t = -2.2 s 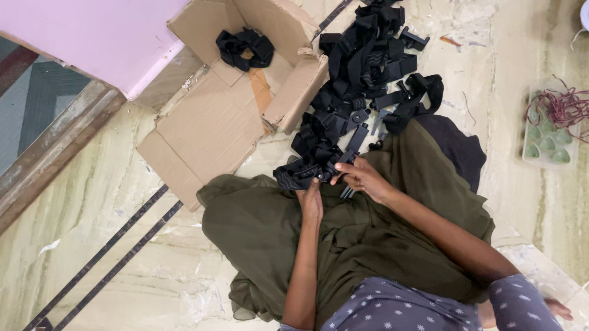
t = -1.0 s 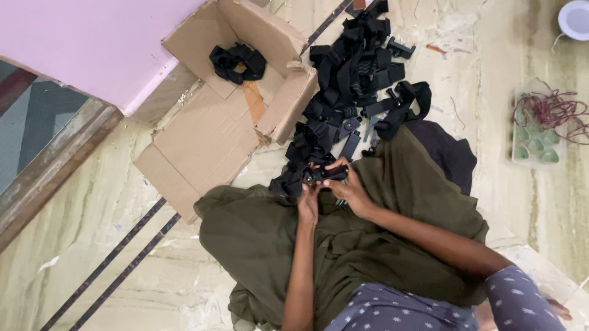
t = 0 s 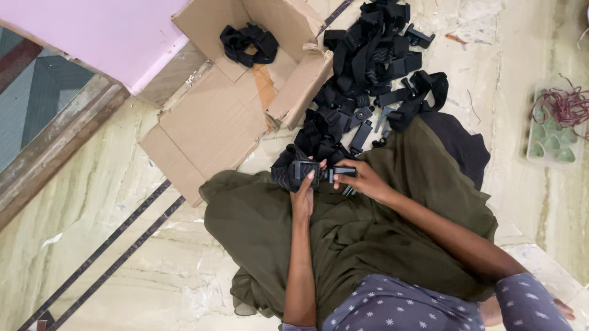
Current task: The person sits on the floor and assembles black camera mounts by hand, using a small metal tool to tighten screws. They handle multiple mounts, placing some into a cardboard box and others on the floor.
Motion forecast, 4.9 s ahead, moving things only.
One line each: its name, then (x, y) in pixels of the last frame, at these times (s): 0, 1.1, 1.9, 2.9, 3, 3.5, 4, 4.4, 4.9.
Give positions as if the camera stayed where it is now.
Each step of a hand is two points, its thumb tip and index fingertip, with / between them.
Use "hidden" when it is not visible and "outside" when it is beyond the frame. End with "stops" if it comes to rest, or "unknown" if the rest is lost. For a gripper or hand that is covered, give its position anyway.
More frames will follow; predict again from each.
black head-strap camera mount: (304, 171) (292, 169) (289, 171) (297, 169) (299, 169) stops
small metal tool: hidden (362, 161) (353, 164) (345, 168) (344, 169) (340, 171) (339, 173) (339, 174) (335, 177)
left hand: (311, 174)/(309, 159) (310, 174)/(293, 154) (291, 174)/(284, 166) (304, 167)/(297, 162) (305, 167)/(301, 164) (306, 167)/(309, 175) stops
right hand: (335, 177)/(333, 175) (361, 154)/(350, 148) (352, 168)/(349, 156) (345, 167)/(344, 160) (344, 168)/(343, 162) (344, 171)/(340, 165) (341, 176)/(338, 170) stops

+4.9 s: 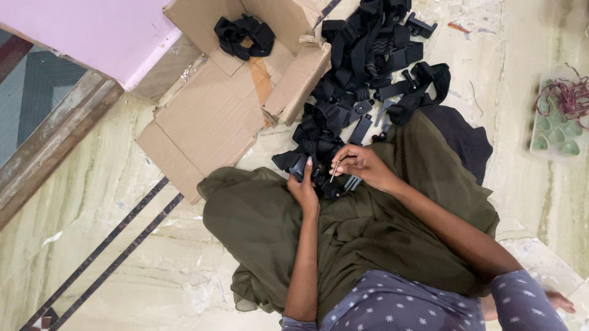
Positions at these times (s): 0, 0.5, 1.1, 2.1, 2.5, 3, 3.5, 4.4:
left hand: (307, 161)/(309, 165) (307, 161)/(309, 165) (308, 162)/(309, 166) (309, 162)/(311, 165) (308, 162)/(312, 166) (306, 164)/(307, 157) (306, 166)/(314, 162) (312, 161)/(276, 162)

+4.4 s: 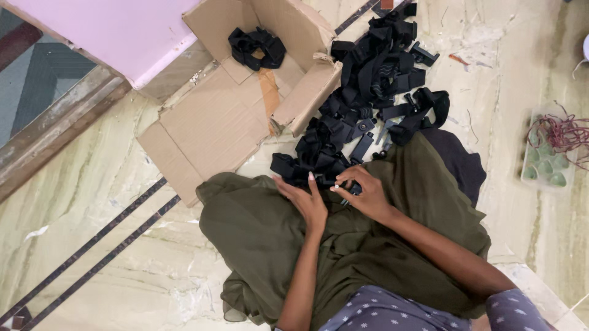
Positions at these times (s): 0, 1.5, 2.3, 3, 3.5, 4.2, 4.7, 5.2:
small metal tool: (336, 187) (328, 176) (327, 179) (332, 183) (331, 184) (303, 185) (289, 188) (288, 188)
left hand: (312, 174)/(275, 173) (331, 183)/(325, 163) (332, 183)/(326, 169) (335, 183)/(314, 171) (334, 182)/(316, 170) (311, 176)/(304, 166) (278, 178)/(284, 172) (274, 181)/(283, 182)
right hand: (335, 189)/(340, 179) (361, 158)/(358, 155) (359, 160)/(356, 158) (340, 184)/(336, 175) (336, 186)/(336, 181) (355, 180)/(353, 178) (362, 198)/(350, 186) (363, 202)/(351, 182)

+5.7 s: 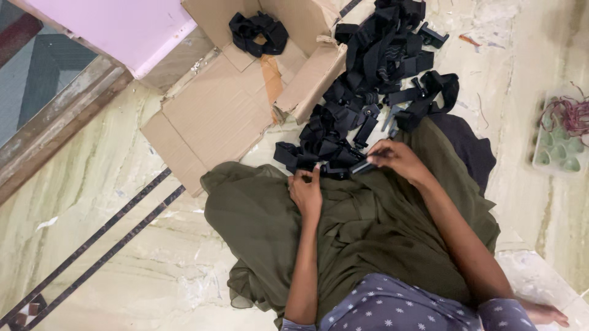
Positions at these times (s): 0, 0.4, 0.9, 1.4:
gray pronged plastic clip: (364, 165) (363, 156) (370, 144) (366, 145)
left hand: (318, 166)/(311, 178) (322, 163)/(313, 184) (309, 162)/(316, 166) (267, 172)/(269, 165)
right hand: (369, 161)/(369, 157) (374, 147)/(371, 147) (381, 140)/(377, 139) (380, 139)/(377, 137)

